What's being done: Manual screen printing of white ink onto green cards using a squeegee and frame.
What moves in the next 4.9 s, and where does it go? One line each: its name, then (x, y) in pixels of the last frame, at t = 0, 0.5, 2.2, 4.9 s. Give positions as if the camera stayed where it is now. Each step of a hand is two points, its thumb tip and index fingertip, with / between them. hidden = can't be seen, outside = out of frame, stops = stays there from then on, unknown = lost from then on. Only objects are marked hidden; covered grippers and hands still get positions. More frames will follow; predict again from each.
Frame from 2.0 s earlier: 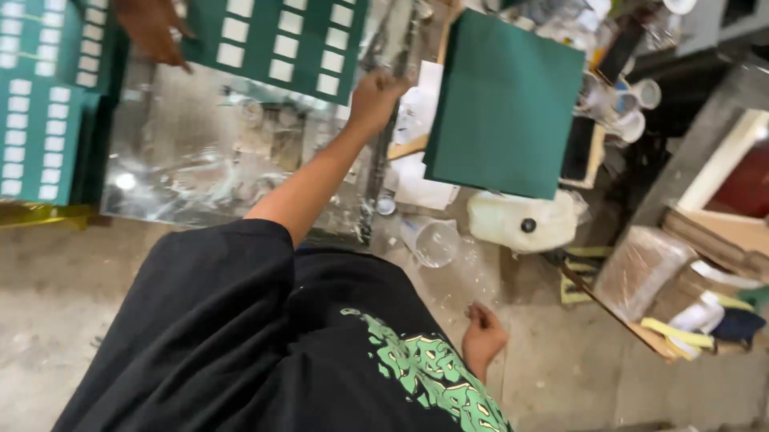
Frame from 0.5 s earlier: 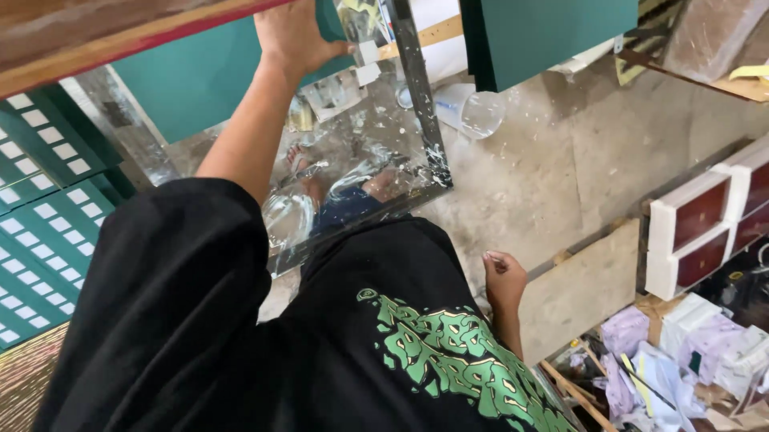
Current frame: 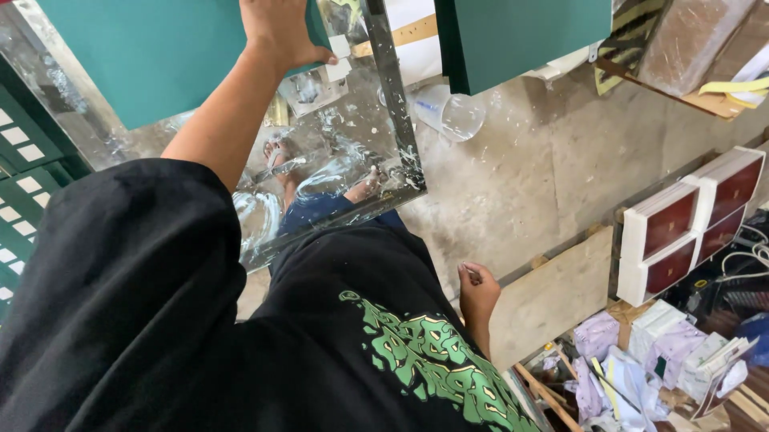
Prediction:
green card: (163, 54) (128, 49) stops
right hand: (461, 267)/(464, 265) (482, 209)/(489, 199) unknown

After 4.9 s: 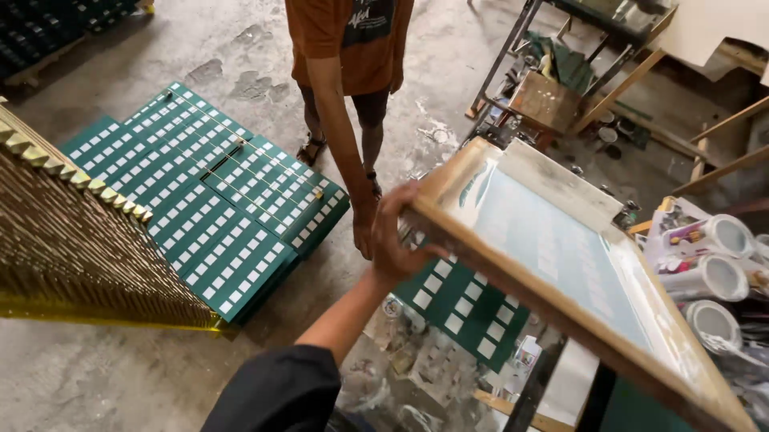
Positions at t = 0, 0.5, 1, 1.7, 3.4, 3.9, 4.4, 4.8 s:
wooden screen printing frame: (559, 258) (460, 168) (460, 168) (460, 168) hidden (481, 233) (466, 198) (495, 172)
ink-covered squeegee: (559, 186) (559, 186) (559, 186) hidden hidden hidden (493, 120) (543, 68)
green card: (643, 410) (599, 372) (609, 399) (458, 250) (480, 277) (480, 277) hidden hidden
left hand: (449, 252)/(410, 191) (549, 365)/(519, 352) (524, 367)/(515, 357) (410, 219)/(399, 205) unknown

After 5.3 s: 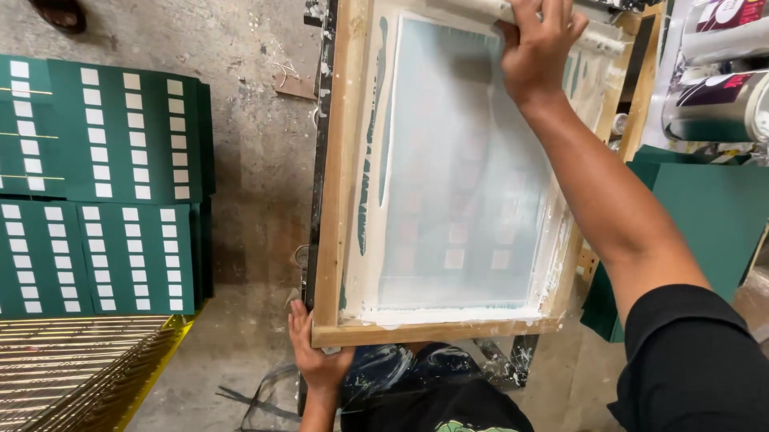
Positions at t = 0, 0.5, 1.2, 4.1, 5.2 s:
wooden screen printing frame: (457, 168) (450, 202) (458, 284) hidden hidden
ink-covered squeegee: (529, 18) (500, 160) (469, 315) hidden hidden

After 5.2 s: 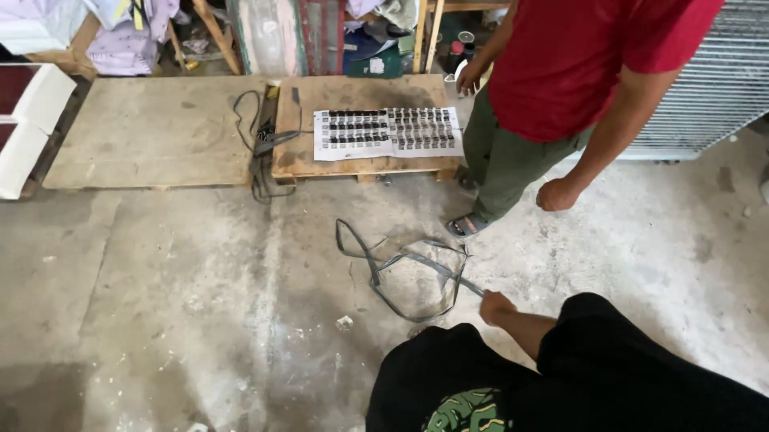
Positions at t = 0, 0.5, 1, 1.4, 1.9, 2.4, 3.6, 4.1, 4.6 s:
right hand: (484, 307)/(487, 304) (361, 379)/(358, 372) (414, 387)/(416, 383) (310, 372)/(310, 371) (163, 415)/(162, 413) outside outside outside outside

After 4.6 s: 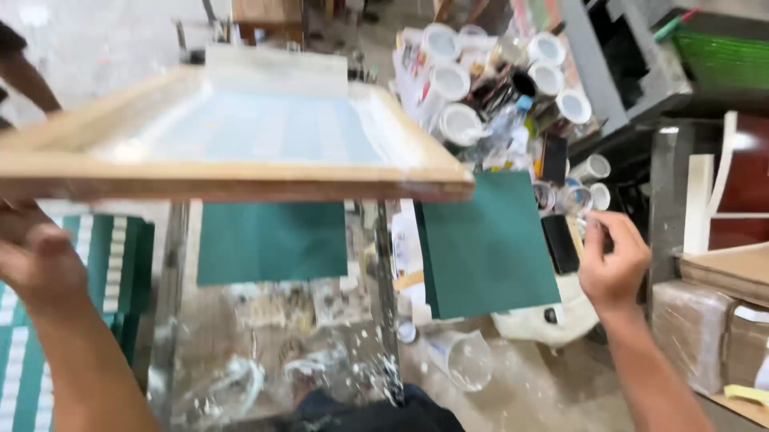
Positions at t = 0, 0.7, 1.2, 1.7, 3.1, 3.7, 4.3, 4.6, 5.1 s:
wooden screen printing frame: (246, 132) (294, 116) (309, 131) (301, 113) (287, 153) (288, 140) (163, 181) (29, 212) (140, 184)
ink-covered squeegee: (276, 72) outside outside hidden (296, 140) (306, 22) (270, 19) (169, 64) hidden
left hand: (47, 206)/(26, 169) (230, 262)/(173, 238) (234, 268)/(182, 245) (241, 253)/(185, 239) (245, 275)/(192, 263) (261, 317)/(221, 309) (216, 324)/(137, 313) (133, 349)/outside (230, 162)/(209, 152)
right hand: (592, 218)/(589, 215) (304, 28)/outside (323, 20)/(316, 6) unknown

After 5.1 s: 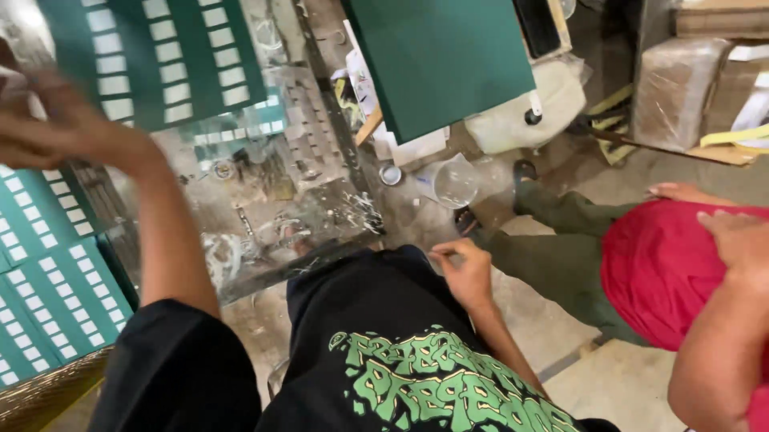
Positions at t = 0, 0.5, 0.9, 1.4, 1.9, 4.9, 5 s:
wooden screen printing frame: outside (52, 4) (52, 4) (52, 4) (52, 4) (203, 70) (197, 69)
green card: (442, 58) (399, 82) (296, 113) (183, 154) (131, 157) hidden hidden
left hand: (109, 81)/(84, 79) (360, 133)/(349, 138) (235, 166)/(227, 158) (140, 140)/(55, 138) (273, 136)/(227, 68) (162, 224)/(109, 219) (158, 226)/(103, 222)
right hand: (434, 255)/(438, 248) (458, 314)/(461, 304) (443, 252)/(441, 247) (490, 169)/(534, 146) unknown

